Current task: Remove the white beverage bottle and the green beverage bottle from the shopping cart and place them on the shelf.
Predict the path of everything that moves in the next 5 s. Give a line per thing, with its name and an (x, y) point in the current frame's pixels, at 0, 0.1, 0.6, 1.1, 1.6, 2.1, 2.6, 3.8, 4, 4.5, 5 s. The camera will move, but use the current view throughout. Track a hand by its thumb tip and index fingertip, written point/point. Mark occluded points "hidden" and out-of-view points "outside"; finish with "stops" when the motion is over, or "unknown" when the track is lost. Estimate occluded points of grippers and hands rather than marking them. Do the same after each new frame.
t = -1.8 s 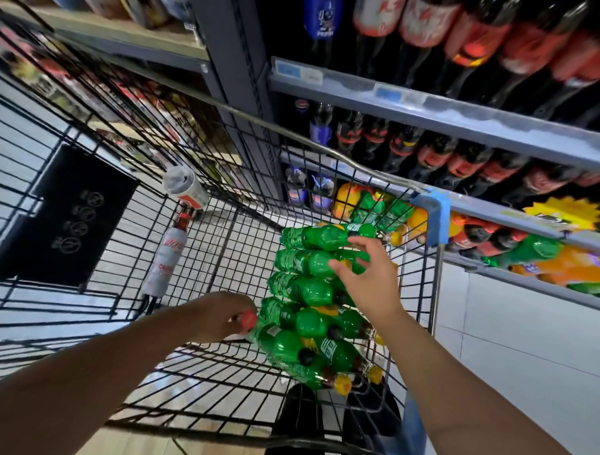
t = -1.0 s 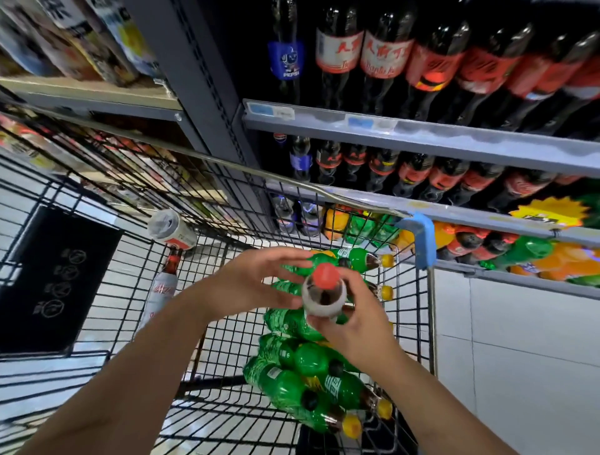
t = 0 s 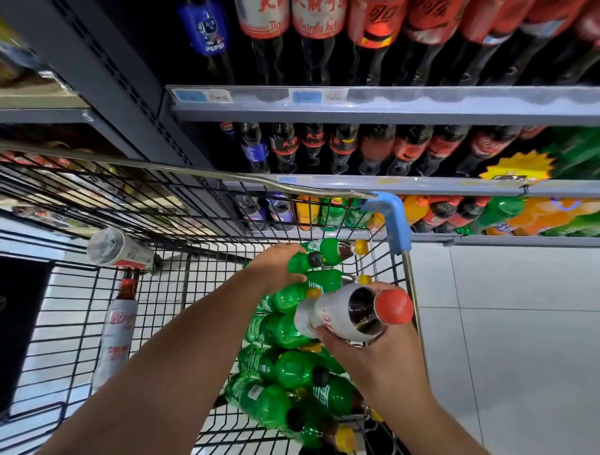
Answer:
white cola bottle with red cap: (345, 313) (345, 311) (342, 315) (380, 381) hidden hidden hidden hidden hidden hidden hidden
green soda bottle with black cap: (292, 263) (293, 263) (263, 273) (178, 352) hidden hidden hidden hidden hidden hidden hidden
left hand: (305, 276)/(302, 245) (305, 275)/(301, 246) (282, 281)/(273, 250) (167, 344)/(169, 302) unknown
right hand: (315, 333)/(347, 291) (314, 333)/(345, 291) (316, 343)/(341, 297) (334, 385)/(384, 309) unknown

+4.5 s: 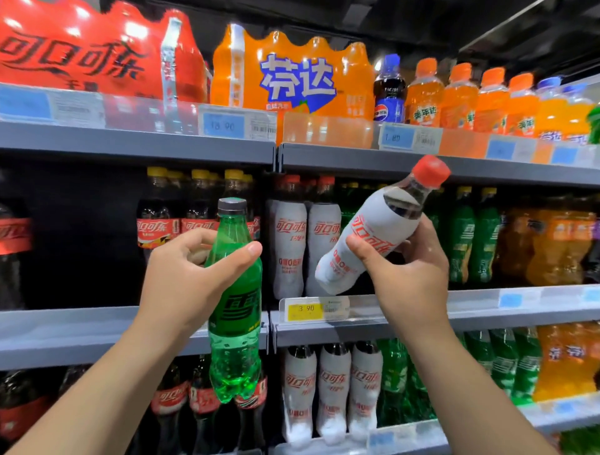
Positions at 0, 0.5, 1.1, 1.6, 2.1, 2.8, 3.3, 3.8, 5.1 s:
white cola bottle with red cap: (377, 228) (346, 235) (333, 241) (327, 240) (297, 238) stops
green soda bottle with black cap: (234, 302) (248, 309) (265, 317) (261, 321) (252, 316) (333, 320) (424, 303) (442, 236) (366, 239)
left hand: (254, 245)/(240, 246) (279, 257)/(254, 255) (295, 264)/(270, 265) (283, 272)/(267, 273) (278, 264)/(258, 265) (359, 259)/(329, 268) (438, 296)/(416, 255) (360, 296)/(354, 272) (375, 285)/(375, 262)
right hand: (353, 238)/(386, 207) (334, 236)/(355, 214) (318, 236)/(338, 231) (315, 281)/(334, 266) (284, 280)/(308, 272) (314, 363)/(337, 297) (411, 330)/(417, 282) (419, 266)/(438, 234) (363, 256)/(372, 233)

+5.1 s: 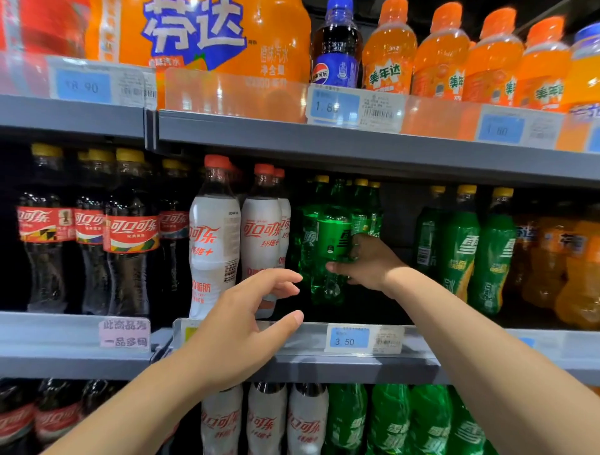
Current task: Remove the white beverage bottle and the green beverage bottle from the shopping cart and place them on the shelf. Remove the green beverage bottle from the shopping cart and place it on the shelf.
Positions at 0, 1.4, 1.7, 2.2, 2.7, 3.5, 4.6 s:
green soda bottle with black cap: (332, 246) (303, 259) (303, 259) hidden hidden hidden hidden
left hand: (297, 312)/(303, 280) outside/(163, 393) outside outside unknown
right hand: (324, 267)/(346, 239) outside/(235, 401) outside outside unknown

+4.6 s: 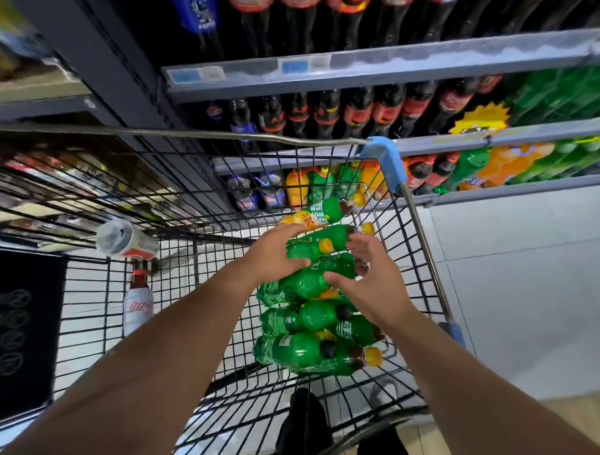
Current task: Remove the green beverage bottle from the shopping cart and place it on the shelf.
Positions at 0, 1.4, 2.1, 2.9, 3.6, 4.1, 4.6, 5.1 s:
green soda bottle with black cap: (300, 285) (310, 275) hidden hidden hidden hidden hidden hidden
right hand: (323, 275)/(348, 237) (321, 266)/(327, 261) unknown

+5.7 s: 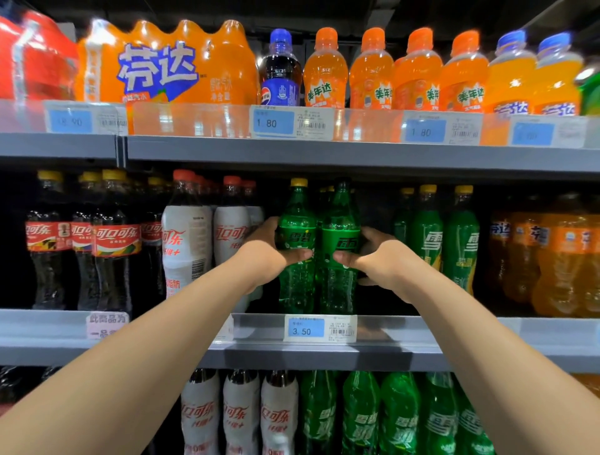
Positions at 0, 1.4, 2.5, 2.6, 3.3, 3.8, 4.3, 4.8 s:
left hand: (311, 252)/(292, 223) (310, 246)/(290, 216) (233, 337)/(236, 294) (198, 361)/(206, 309) outside unknown
right hand: (332, 253)/(351, 228) (328, 248)/(354, 224) (298, 327)/(291, 285) (270, 354)/(264, 304) unknown

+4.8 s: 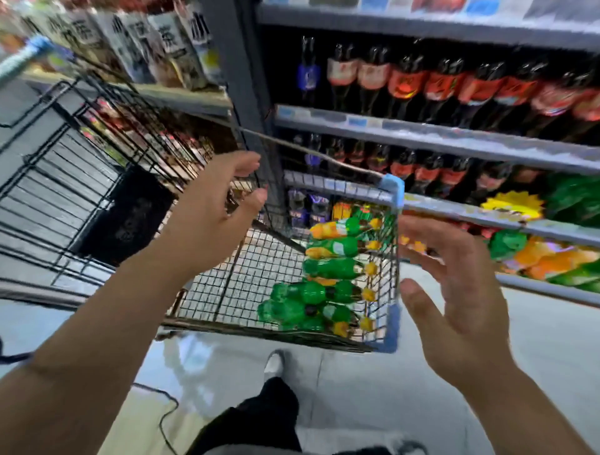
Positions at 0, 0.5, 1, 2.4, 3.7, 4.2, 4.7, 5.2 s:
green soda bottle with black cap: (300, 292) (300, 292) (312, 287) (254, 254) (293, 154) hidden hidden hidden
green soda bottle with black cap: (286, 311) (286, 311) (286, 311) (286, 311) (344, 169) hidden hidden hidden
left hand: (258, 189)/(255, 157) (296, 227)/(304, 208) (314, 300)/(331, 279) (260, 259)/(264, 243) (306, 148)/(310, 121) unknown
right hand: (403, 270)/(414, 224) (332, 252)/(342, 215) (324, 265)/(339, 244) (292, 267)/(299, 254) (337, 188)/(370, 156) unknown

